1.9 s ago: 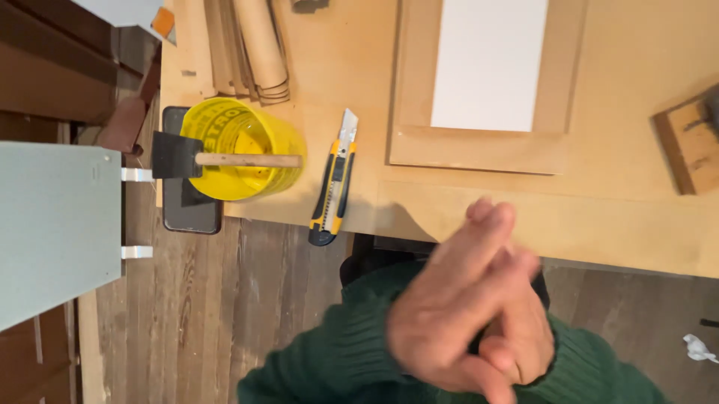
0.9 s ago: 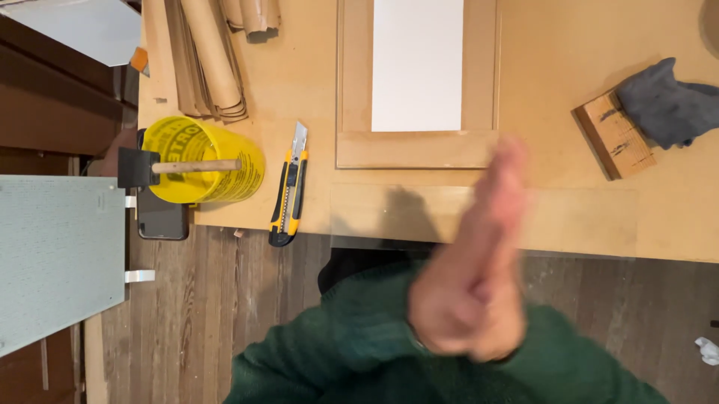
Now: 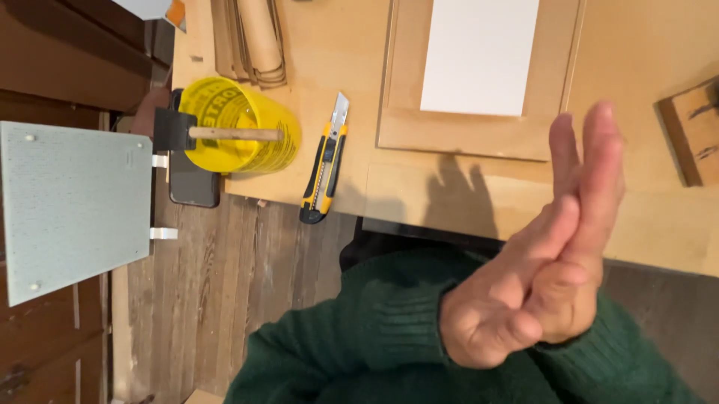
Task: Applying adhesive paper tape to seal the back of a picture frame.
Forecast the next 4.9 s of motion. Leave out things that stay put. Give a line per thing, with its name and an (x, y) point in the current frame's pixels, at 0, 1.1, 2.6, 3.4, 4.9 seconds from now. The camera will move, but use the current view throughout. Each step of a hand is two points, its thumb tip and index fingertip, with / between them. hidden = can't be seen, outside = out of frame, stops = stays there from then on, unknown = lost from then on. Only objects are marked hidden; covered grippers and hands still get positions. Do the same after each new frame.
small wooden block: (697, 132) (697, 132) (697, 132) (697, 132) (370, 128)
left hand: (524, 302)/(537, 201) (339, 144)/(339, 148) (364, 139)/(360, 141) (367, 137)/(360, 141) (361, 138)/(356, 140)
right hand: (449, 313)/(494, 201) (472, 156)/(486, 148) (460, 148)/(470, 140) (660, 163)/(698, 128) (420, 145)/(415, 117)

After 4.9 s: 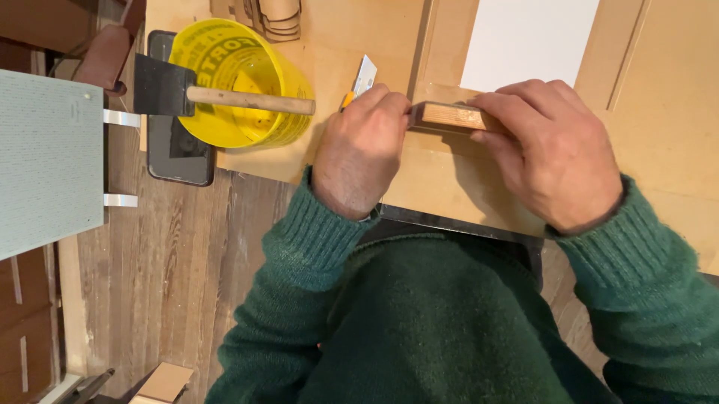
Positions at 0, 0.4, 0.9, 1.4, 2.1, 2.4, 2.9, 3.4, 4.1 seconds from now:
small wooden block: (466, 118) (459, 119) (464, 96) (460, 116) (455, 111) (448, 114) (428, 106) (436, 57) (464, 104)
left hand: (409, 117)/(403, 119) (408, 116)/(404, 119) (412, 118)/(403, 119) (412, 118)/(404, 120) (407, 121)/(399, 121) (395, 145)/(392, 134) (397, 165)/(393, 157) (401, 166)/(396, 162) (413, 127)/(408, 116)
right hand: (483, 135)/(486, 101) (473, 134)/(469, 98) (473, 116)/(481, 85) (473, 125)/(475, 95) (462, 123)/(468, 92) (458, 118)/(466, 84) (443, 109)/(430, 77) (440, 103)/(434, 56) (463, 136)/(456, 95)

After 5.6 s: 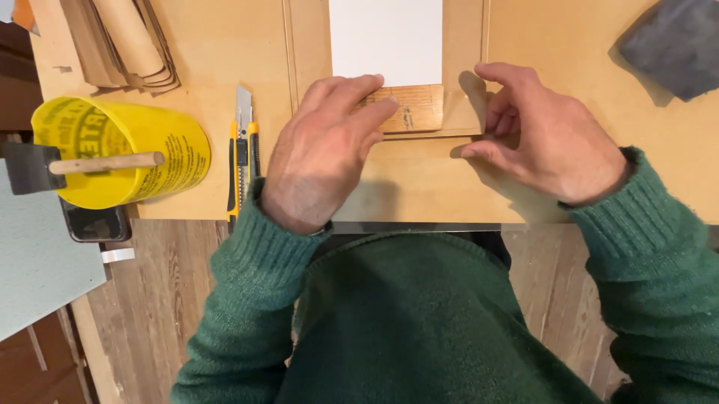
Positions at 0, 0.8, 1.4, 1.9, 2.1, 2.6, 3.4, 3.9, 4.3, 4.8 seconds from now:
small wooden block: (402, 109) (392, 102) (387, 104) (440, 110) (447, 110) (444, 110) (429, 102) (375, 117) (374, 119) (438, 117)
left hand: (377, 133)/(387, 97) (363, 128)/(373, 90) (359, 129)/(368, 90) (389, 133)/(419, 95) (393, 132)/(424, 94) (395, 128)/(430, 93) (386, 121)/(411, 90) (353, 142)/(355, 107) (357, 144)/(356, 109) (390, 130)/(419, 100)
right hand: (468, 158)/(483, 67) (465, 149)/(470, 129) (467, 144)/(487, 122) (468, 155)/(498, 59) (480, 154)/(495, 62) (495, 137)/(488, 76) (480, 132)/(489, 81) (470, 110)/(493, 75) (476, 121)/(505, 113) (478, 164)/(488, 61)

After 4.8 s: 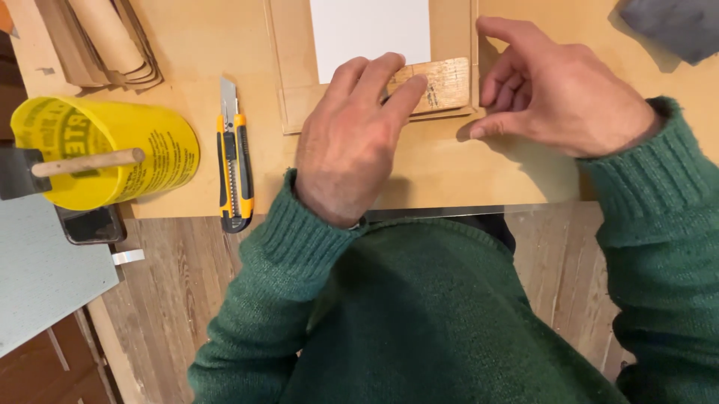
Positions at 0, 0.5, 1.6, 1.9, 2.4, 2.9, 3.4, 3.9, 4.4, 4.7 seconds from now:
small wooden block: (431, 88) (424, 82) (454, 94) (456, 94) (454, 79) (454, 81) (405, 96) (228, 45) (193, 53) (173, 58)
dark gray cloth: (673, 24) (673, 24) (673, 24) (673, 24) (673, 24) (673, 24) (673, 24) outside (478, 51) (325, 89)
left hand: (381, 106)/(409, 71) (395, 94)/(406, 55) (422, 102)/(444, 69) (425, 102)/(445, 69) (424, 99)/(447, 54) (416, 95)/(444, 57) (386, 121)/(391, 79) (216, 40)/(197, 26) (208, 65)/(212, 54) (244, 118)/(248, 113)
right hand: (478, 137)/(484, 23) (477, 128)/(485, 22) (485, 122)/(482, 22) (483, 121)/(485, 23) (495, 79)/(487, 33) (493, 79)/(488, 36) (481, 83)/(483, 33) (610, 13)/(610, 17) (481, 94)/(464, 33) (398, 117)/(366, 84)

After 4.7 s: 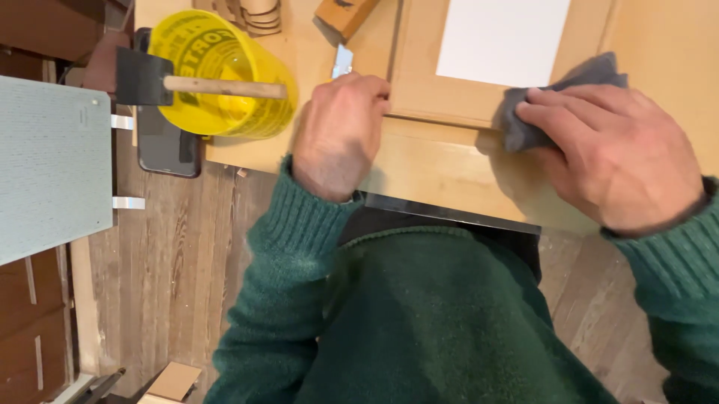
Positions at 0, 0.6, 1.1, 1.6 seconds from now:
dark gray cloth: (562, 101) (490, 94) (423, 88) (376, 83)
left hand: (383, 99)/(384, 95) (379, 102)/(379, 103) (389, 109)/(381, 104) (389, 122)/(382, 120)
right hand: (546, 145)/(531, 106) (501, 132)/(473, 96) (433, 112)/(417, 84) (408, 96)/(395, 70)

